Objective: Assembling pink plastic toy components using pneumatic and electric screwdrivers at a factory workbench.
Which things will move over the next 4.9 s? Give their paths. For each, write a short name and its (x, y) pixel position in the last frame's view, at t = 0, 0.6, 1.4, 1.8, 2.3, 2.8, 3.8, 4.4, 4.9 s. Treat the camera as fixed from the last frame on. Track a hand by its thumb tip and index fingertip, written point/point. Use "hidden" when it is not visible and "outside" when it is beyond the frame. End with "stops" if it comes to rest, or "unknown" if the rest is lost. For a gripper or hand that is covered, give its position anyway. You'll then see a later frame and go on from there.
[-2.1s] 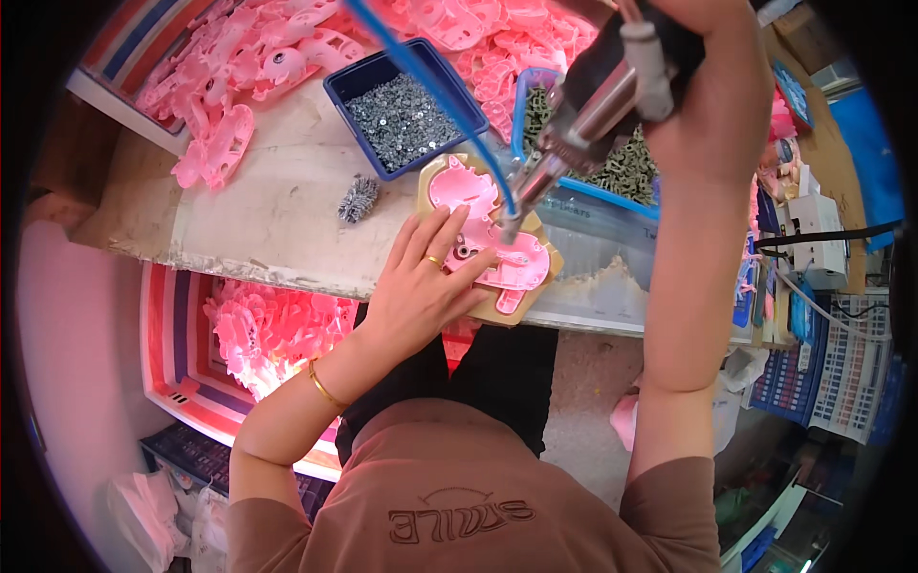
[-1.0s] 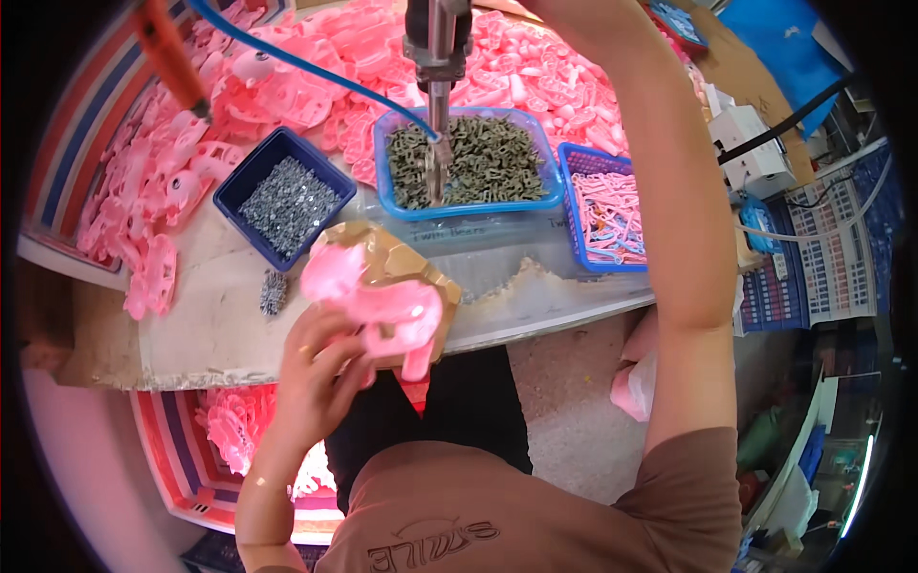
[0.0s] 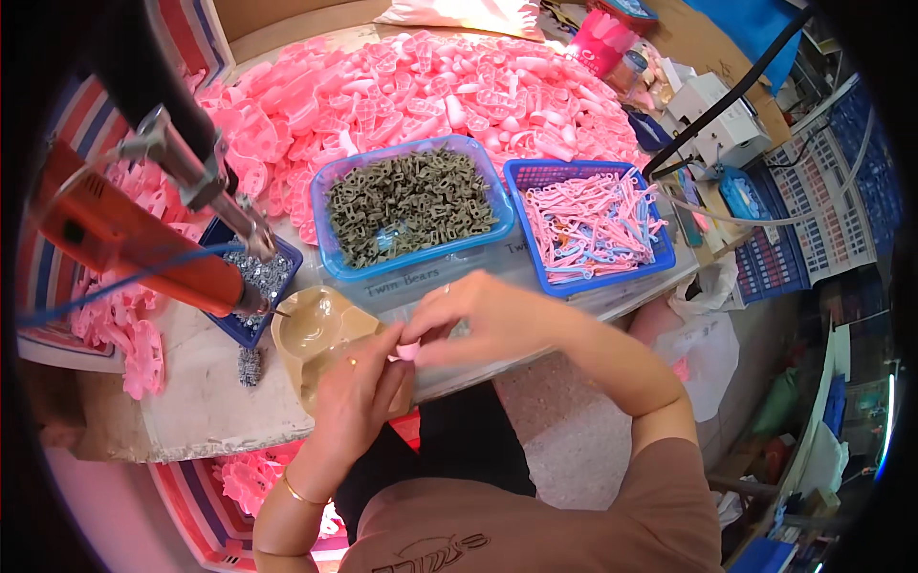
pink toy body shell: (142, 358) (142, 358) (142, 358) (141, 366) (307, 360) (346, 356) hidden (343, 344) (343, 344)
pink toy leg piece: (407, 350) (395, 397) stops
pink toy leg piece: hidden hidden (344, 386) (342, 399) (349, 410) stops
small olive-grey plastic clip: hidden hidden hidden hidden hidden hidden hidden (394, 278) (375, 359)
left hand: (400, 375)/(395, 325) (388, 428)/(405, 403) (339, 441)/(335, 428) (166, 390)/(155, 379) (304, 415)/(308, 387) (360, 405)/(342, 363) unknown
right hand: (427, 341)/(415, 331) (548, 95)/(550, 87) (344, 371)/(341, 351) (345, 376)/(340, 358) (371, 305)/(365, 295) (417, 377)/(387, 334) (425, 220)/(420, 208) (402, 268)/(393, 264) (555, 212)/(551, 204)

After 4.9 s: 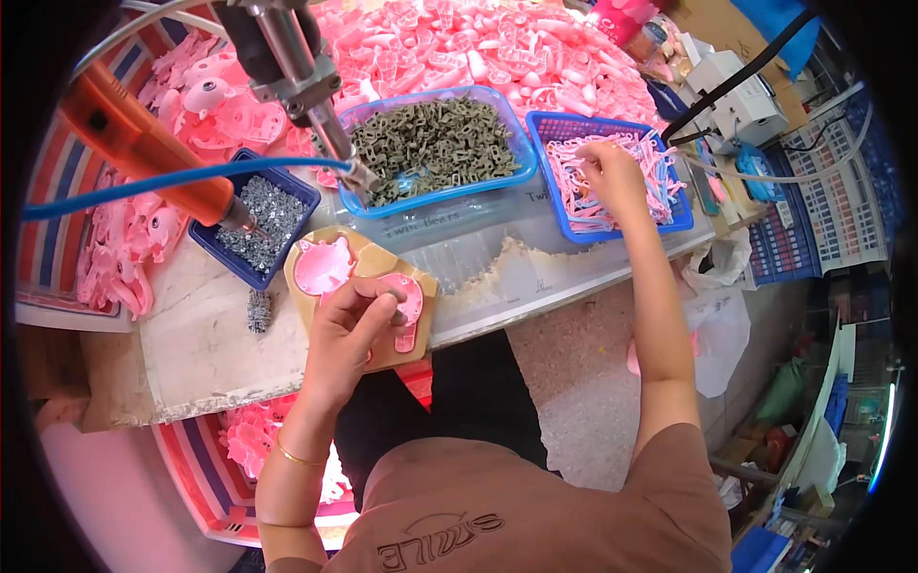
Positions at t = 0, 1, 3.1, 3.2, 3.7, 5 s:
orange electric screwdriver: (143, 146) (143, 146) (143, 146) (143, 146) (143, 146) (247, 83)
pink toy body shell: (359, 282) (359, 282) (363, 286) (364, 285) (362, 284) (380, 281)
small olive-grey plastic clip: (393, 297) (389, 289) hidden hidden hidden (358, 312)
thin pink plastic lever: hidden (391, 287) (365, 308) (366, 307) hidden (371, 311)
tan molded assembly jig: (359, 297) (359, 297) (359, 297) (359, 297) (360, 296) (337, 311)
left hand: (390, 298)/(400, 295) (371, 273)/(382, 276) (357, 344)/(354, 319) (357, 343)/(355, 318) (359, 341)/(352, 314) (291, 235)/(291, 229)
right hand: (575, 166)/(572, 158) (411, 290)/(411, 280) (402, 308)/(405, 297) (402, 307)/(406, 296) (364, 297)/(371, 277) (215, 140)/(232, 105)

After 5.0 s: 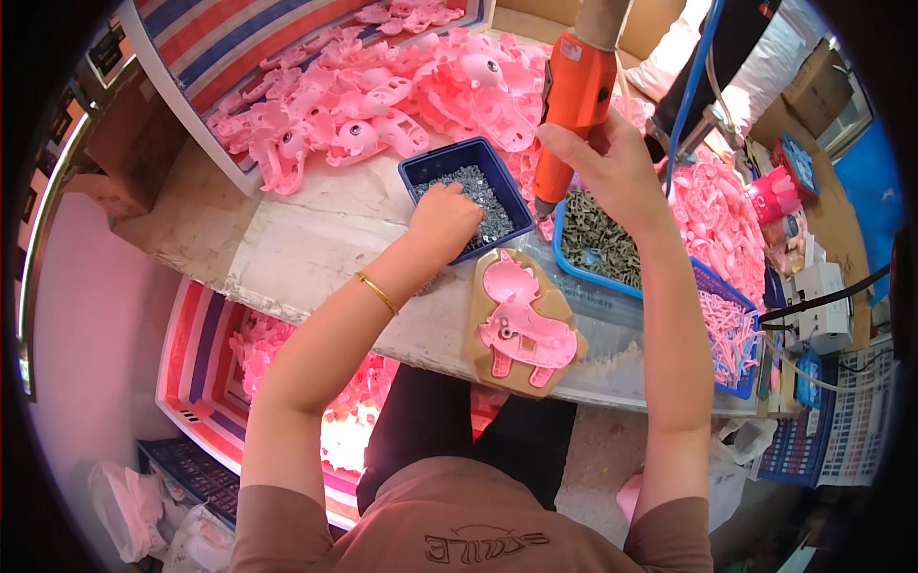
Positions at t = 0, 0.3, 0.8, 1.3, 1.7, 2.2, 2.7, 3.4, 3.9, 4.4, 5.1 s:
black pneumatic screwdriver: (703, 79) (703, 79) (703, 79) (703, 79) (703, 79) (703, 79) (679, 128) (626, 219) (599, 244) (662, 157) (597, 124)
orange electric screwdriver: (574, 112) (578, 127) (605, 185) (611, 222) (630, 247) (632, 255) (595, 209) stops
pink toy body shell: (522, 318) (522, 318) (532, 335) (528, 331) (527, 323) (525, 321) (523, 321) (525, 321) (527, 325) (507, 319) hidden
left hand: (466, 232)/(468, 227) (495, 253)/(490, 246) (532, 320)/(519, 306) (534, 354)/(535, 324) (528, 361)/(544, 331) (530, 358)/(530, 336) (514, 359)/(522, 312) (509, 366)/(524, 337) (510, 363)/(523, 337) (491, 364)/(500, 350) (359, 390)/(366, 344)
right hand: (536, 133)/(543, 113) (546, 154)/(539, 142) (551, 221)/(545, 221) (545, 262)/(549, 233) (573, 272)/(574, 263) (565, 280)/(580, 267) (612, 230)/(587, 174) (659, 135)/(653, 72) (590, 200)/(608, 133) (700, 60)/(695, 48) (688, 218)/(688, 213)

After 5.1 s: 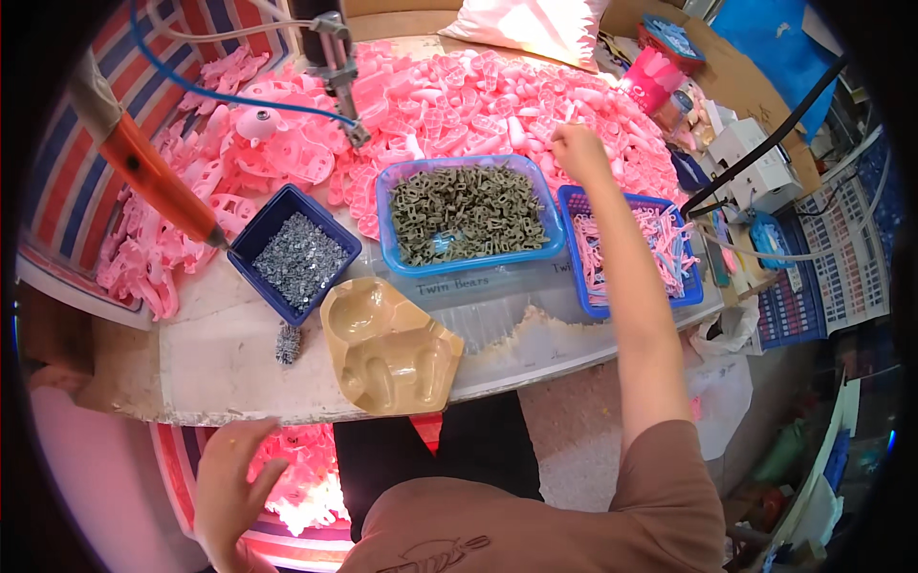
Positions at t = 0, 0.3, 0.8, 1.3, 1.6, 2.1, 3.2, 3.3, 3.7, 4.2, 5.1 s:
pink toy body shell: hidden hidden hidden hidden hidden hidden (231, 312) (274, 325) (367, 325) (385, 346) (389, 341)
pink toy leg piece: hidden (511, 264) (446, 360) (425, 363) (425, 366) (427, 389) stops
pink toy leg piece: hidden hidden hidden (551, 138) (407, 336) (386, 379) (356, 400) (356, 400) (356, 400) hidden hidden
left hand: (278, 466)/(263, 427) (423, 404)/(423, 353) (451, 410)/(447, 373) (434, 408)/(434, 376) (434, 419)/(438, 395) (289, 358)/(285, 342) (325, 397)/(265, 364) (380, 416)/(317, 380) (373, 433)/(346, 409) (407, 381)/(382, 327) (411, 378)/(401, 329)
right hand: (553, 144)/(551, 138) (539, 261)/(543, 253) (569, 156)/(578, 146) (560, 142)/(555, 126) (417, 312)/(411, 296) (389, 361)/(383, 341) (324, 378)/(317, 310) (307, 395)/(302, 314) (416, 376)/(393, 311) (445, 376)/(427, 325) (435, 380)/(414, 336)

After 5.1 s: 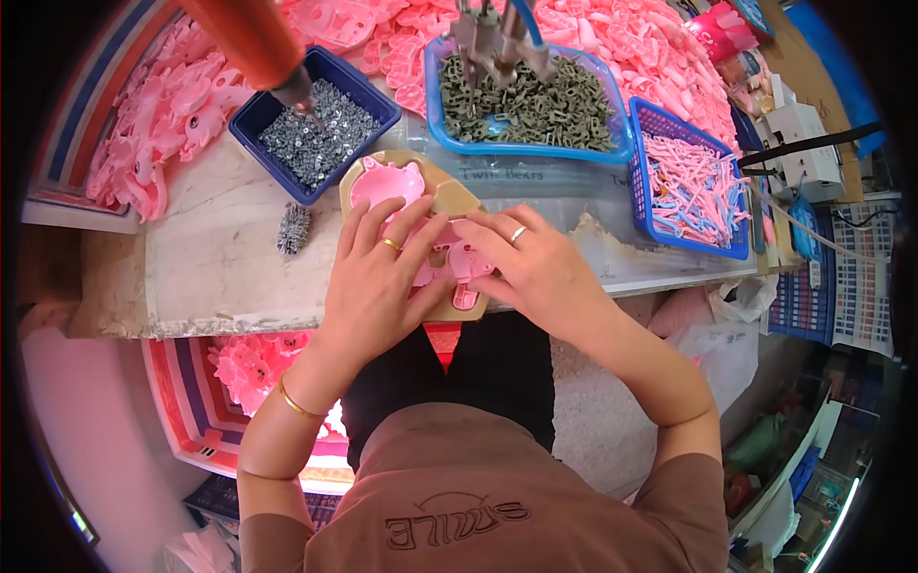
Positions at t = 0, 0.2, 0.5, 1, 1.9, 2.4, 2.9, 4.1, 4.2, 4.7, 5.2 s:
small olive-grey plastic clip: hidden hidden hidden hidden (498, 192) (504, 229) (499, 261) (458, 268) (453, 267) (453, 282) (454, 282)
thin pink plastic lever: hidden hidden hidden hidden hidden hidden hidden (588, 194) (542, 232) (473, 277) (471, 271)
left hand: (443, 279)/(441, 219) (442, 278)/(437, 218) (447, 285)/(440, 222) (441, 282)/(437, 221) (478, 230)/(475, 187) (489, 243)/(489, 221) (481, 271)/(492, 254) (449, 286)/(454, 267) (445, 281)/(446, 260) (438, 263)/(444, 267) (444, 263)/(446, 276)
right hand: (473, 284)/(457, 228) (490, 232)/(482, 187) (463, 115)/(463, 102) (461, 119)/(448, 104) (520, 214)/(516, 196) (517, 244)/(511, 227) (560, 235)/(556, 225) (603, 210)/(591, 197) (558, 245)/(546, 233) (486, 282)/(477, 284) (479, 281)/(476, 279)

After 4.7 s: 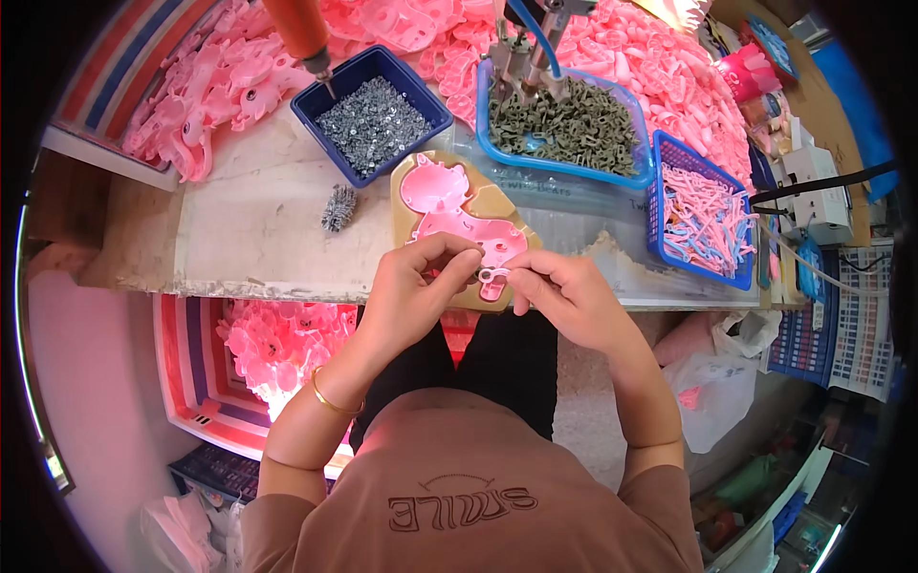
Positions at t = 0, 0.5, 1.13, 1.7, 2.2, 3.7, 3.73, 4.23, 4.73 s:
orange electric screwdriver: (297, 26) (297, 26) (297, 26) (297, 26) (297, 26) (297, 26) (297, 26) (322, 18) (348, 12)
pink toy body shell: (456, 218) (456, 218) (445, 224) (443, 222) (445, 217) (465, 223) stops
small olive-grey plastic clip: (483, 274) (485, 274) (450, 244) stops
thin pink plastic lever: (501, 272) (500, 267) (468, 247) (457, 244) hidden (485, 237) (484, 237) (493, 237) (484, 244)
left hand: (472, 256)/(475, 261) (478, 256)/(477, 269) (395, 205)/(403, 203) (419, 232)/(420, 219) (429, 264)/(437, 242) (418, 246)/(449, 207) (419, 244)/(455, 206) (427, 243)/(464, 212) (363, 170)/(371, 160)
right hand: (513, 277)/(503, 280) (507, 276)/(502, 276) (470, 256)/(465, 235) (460, 254)/(461, 244) (457, 250)/(458, 240) (504, 248)/(509, 238) (507, 248)/(512, 238) (520, 246)/(520, 233) outside

